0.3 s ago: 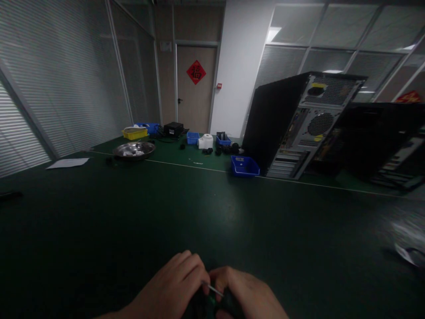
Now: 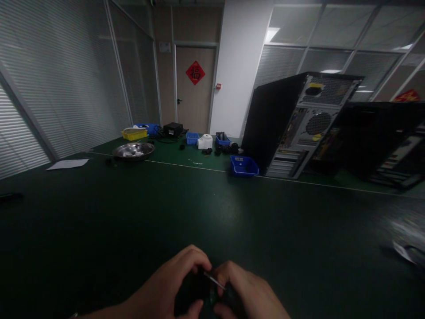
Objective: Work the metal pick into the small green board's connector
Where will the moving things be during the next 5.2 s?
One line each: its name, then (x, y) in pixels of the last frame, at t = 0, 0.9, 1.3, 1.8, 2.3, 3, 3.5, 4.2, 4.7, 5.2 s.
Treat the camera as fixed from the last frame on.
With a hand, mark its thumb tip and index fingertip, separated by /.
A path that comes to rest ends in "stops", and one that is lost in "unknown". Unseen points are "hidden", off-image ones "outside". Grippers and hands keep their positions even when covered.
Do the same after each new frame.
metal pick with dark green handle: (224, 289) (232, 288) (232, 292) (227, 285) (220, 299) (228, 281) (221, 280) (219, 288) stops
small green circuit board: (212, 299) (214, 285) (213, 283) (212, 277) (205, 285) (197, 262) (194, 261) (195, 271) (195, 269) (195, 267)
small black plastic housing: (201, 288) (207, 285) (207, 279) (206, 275) (200, 279) (196, 261) (190, 260) (191, 270) (192, 268) (192, 266)
left hand: (191, 312)/(213, 281) (207, 311)/(219, 272) (210, 309)/(220, 275) (208, 304)/(217, 272) (211, 296)/(212, 282) (202, 276)/(207, 258) (198, 272)/(207, 259) (202, 283)/(210, 271) (203, 281)/(210, 267) (203, 282)/(208, 267)
right hand: (227, 309)/(219, 301) (224, 294)/(228, 299) (226, 295)/(222, 304) (223, 292)/(218, 299) (209, 301)/(209, 312) (225, 289)/(216, 272) (220, 290)/(202, 272) (219, 296)/(202, 281) (217, 297)/(201, 281) (217, 299)/(202, 283)

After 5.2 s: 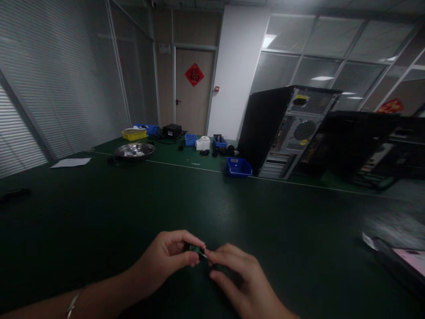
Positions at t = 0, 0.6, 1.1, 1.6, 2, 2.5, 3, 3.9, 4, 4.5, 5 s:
metal pick with dark green handle: (214, 265) (217, 272) (219, 266) (216, 264) (216, 266) (221, 260) (221, 258) (215, 276) (216, 277) (235, 269) (231, 279)
small green circuit board: (195, 249) (199, 252) (200, 259) (196, 246) (198, 251) (197, 249) hidden hidden hidden hidden hidden
small black plastic housing: (193, 248) (201, 250) (197, 255) (192, 245) (195, 251) (198, 252) hidden hidden hidden hidden hidden
small green circuit board: hidden hidden hidden hidden hidden hidden hidden hidden hidden (214, 259) (210, 267)
small black plastic housing: hidden hidden hidden hidden hidden hidden hidden (199, 279) (199, 277) (201, 257) (204, 267)
left hand: (201, 260)/(205, 249) (202, 248)/(207, 247) (203, 275)/(207, 252) (199, 255)/(200, 243) (200, 260)/(200, 249) (202, 259)/(201, 250) (206, 290)/(214, 291) (198, 298)/(208, 280) (200, 299)/(210, 278) (203, 277)/(210, 247) (202, 291)/(214, 258)
right hand: (212, 273)/(200, 260) (212, 285)/(196, 268) (215, 276)/(201, 257) (216, 271)/(202, 262) (217, 272)/(203, 263) (220, 268)/(208, 252) (219, 265)/(209, 251) (217, 295)/(211, 279) (217, 294)/(211, 282) (221, 268)/(229, 273) (219, 278)/(223, 282)

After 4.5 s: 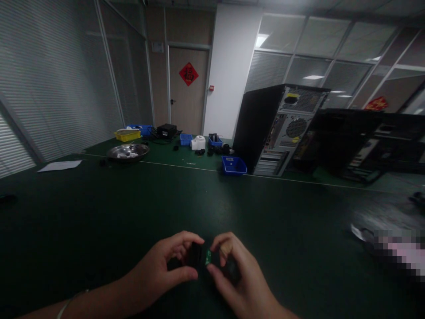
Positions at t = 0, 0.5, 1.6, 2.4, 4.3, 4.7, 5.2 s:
metal pick with dark green handle: (229, 266) (225, 276) (223, 275) (217, 265) (213, 262) (212, 258) (215, 261)
small green circuit board: (209, 258) (204, 265) (196, 265) (195, 261) (195, 257) (191, 246) (190, 245)
small black plastic housing: (196, 256) (198, 266) (199, 264) (197, 255) (197, 253) (193, 242) (188, 247)
left hand: (197, 276)/(204, 246) (197, 290)/(209, 256) (188, 273)/(204, 262) (193, 268)/(205, 247) (196, 262)/(206, 247) (193, 247)/(198, 239) (192, 252)/(203, 245)
right hand: (216, 266)/(223, 271) (213, 276)/(217, 279) (207, 277)/(210, 278) (208, 275)/(203, 270) (205, 270)/(202, 257) (207, 266)/(198, 252) (210, 264)/(197, 248)

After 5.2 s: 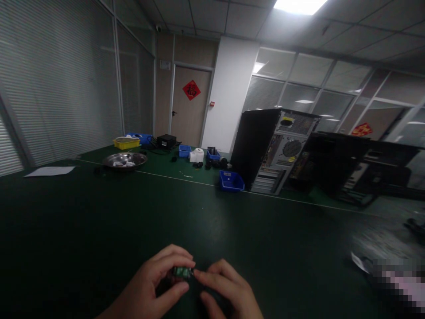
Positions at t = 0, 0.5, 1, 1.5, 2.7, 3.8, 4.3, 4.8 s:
metal pick with dark green handle: (210, 293) (208, 293) (203, 298) (203, 296) (207, 289) (210, 284) (213, 290) (227, 297)
small green circuit board: (183, 272) (183, 274) (191, 276) (188, 288) (186, 273) hidden hidden hidden
small black plastic housing: (181, 274) (186, 279) (193, 275) (184, 285) (184, 276) hidden hidden hidden
left hand: (185, 280)/(198, 272) (187, 286)/(194, 272) (189, 274)/(198, 266) (188, 299)/(199, 275) (189, 281)/(190, 270) outside/(193, 298) outside/(200, 294) outside/(200, 288)
right hand: (204, 297)/(191, 276) (204, 299)/(196, 275) (198, 311)/(188, 295) (198, 308)/(187, 292) (204, 297)/(194, 287) (213, 311)/(199, 288) (204, 317)/(204, 299) (204, 312)/(216, 300)

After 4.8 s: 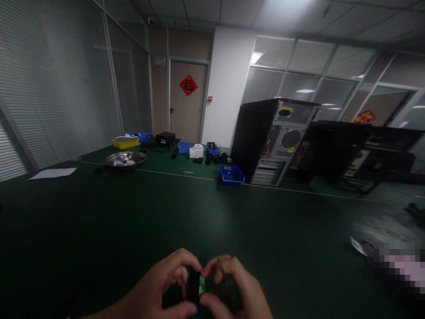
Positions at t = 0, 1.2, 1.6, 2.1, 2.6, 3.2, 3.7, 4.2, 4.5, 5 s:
metal pick with dark green handle: (226, 281) (218, 293) (217, 280) (218, 275) (209, 279) (211, 284) (211, 286) (210, 287) (213, 278) (213, 278)
small green circuit board: (202, 284) (199, 301) (191, 288) (191, 278) (188, 261) (186, 266) (186, 269) (190, 258) (193, 266) (189, 261)
small black plastic housing: (193, 285) (195, 298) (194, 284) (194, 273) (190, 258) (184, 267) (184, 269) (194, 259) (191, 265) (186, 260)
left hand: (190, 312)/(202, 275) outside/(211, 294) (196, 291)/(207, 278) (195, 282)/(203, 267) (189, 259)/(195, 254) (189, 275)/(199, 261) (192, 283)/(199, 265) (189, 262)/(199, 250) (194, 276)/(201, 254) (191, 270)/(187, 256)
right hand: (205, 295)/(216, 284) outside/(204, 296) (211, 309)/(205, 283) (211, 281)/(204, 281) (207, 286)/(193, 269) (207, 288)/(191, 273) (207, 293)/(193, 276) (205, 297)/(192, 284) (208, 287)/(196, 278) (209, 288)/(197, 265)

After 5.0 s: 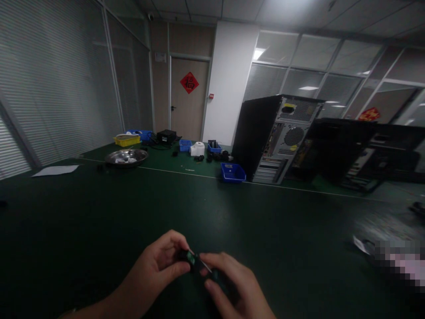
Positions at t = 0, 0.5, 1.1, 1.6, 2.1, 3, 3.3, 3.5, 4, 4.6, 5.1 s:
small black plastic housing: (187, 257) (186, 259) (188, 262) (192, 294) hidden hidden hidden hidden hidden hidden hidden
small black plastic housing: hidden hidden hidden hidden hidden (194, 287) (193, 280) (191, 287) (194, 281) (189, 263) (190, 262)
left hand: (192, 267)/(188, 253) (193, 270)/(193, 257) (193, 265)/(193, 256) (195, 297)/(204, 298) outside/(195, 286) (187, 292)/(206, 289) (191, 295)/(206, 278) outside/(201, 279) (190, 302)/(205, 278) (190, 279)/(199, 250) (190, 280)/(200, 252)
right hand: (210, 284)/(198, 262) (209, 286)/(193, 267) (211, 284)/(196, 263) (212, 276)/(200, 255) (215, 287)/(210, 279) (217, 298)/(206, 285) (223, 304)/(208, 285) (226, 310)/(207, 291) (215, 302)/(206, 284) (213, 307)/(211, 289) unknown

